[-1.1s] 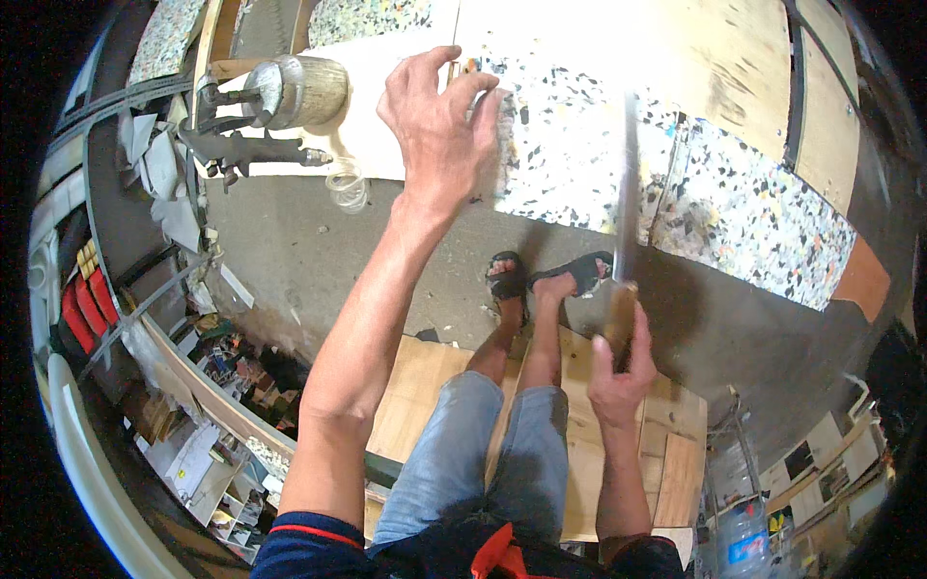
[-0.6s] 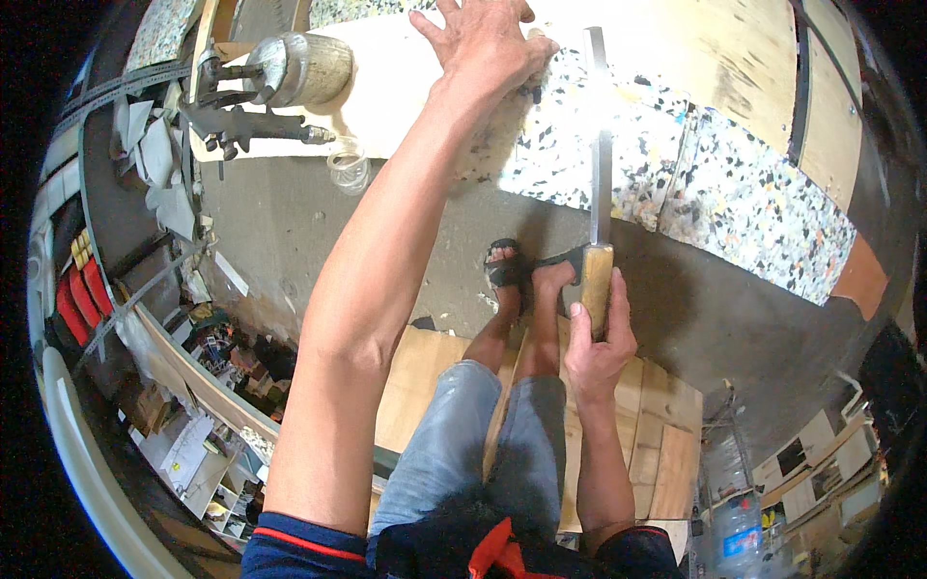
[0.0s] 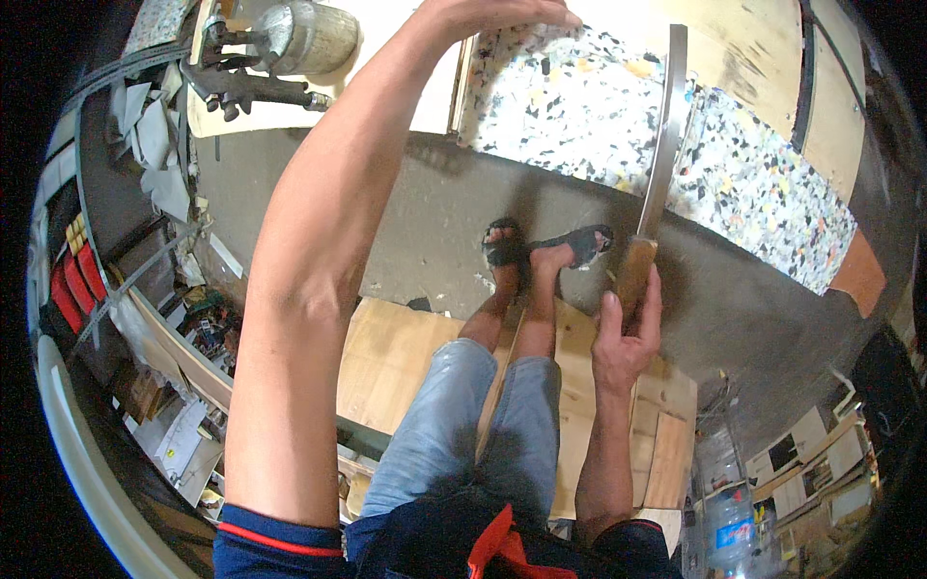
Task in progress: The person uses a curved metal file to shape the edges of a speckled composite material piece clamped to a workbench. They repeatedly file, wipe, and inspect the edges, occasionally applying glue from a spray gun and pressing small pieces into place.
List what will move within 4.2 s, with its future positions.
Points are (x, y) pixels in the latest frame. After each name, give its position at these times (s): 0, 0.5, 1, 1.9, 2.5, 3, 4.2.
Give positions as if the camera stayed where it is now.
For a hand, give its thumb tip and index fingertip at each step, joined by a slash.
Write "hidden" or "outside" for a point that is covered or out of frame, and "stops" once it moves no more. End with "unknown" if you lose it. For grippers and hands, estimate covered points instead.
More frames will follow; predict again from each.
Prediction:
long blade with wooden handle: (660, 181) (581, 192) (616, 235) (684, 256) (720, 271) (763, 282) (783, 135)
left hand: (566, 6)/(549, 2) (457, 153)/(446, 171) (445, 144)/(435, 152) (551, 22)/(535, 9) (675, 88)/(667, 39) (654, 237)/(682, 179) (513, 94)/(488, 95)
right hand: (609, 299)/(644, 267) (567, 311)/(599, 273) (592, 344)/(617, 326) (617, 352)/(639, 339) (640, 353)/(657, 342) (677, 352)/(692, 341) (673, 161)/(668, 148)

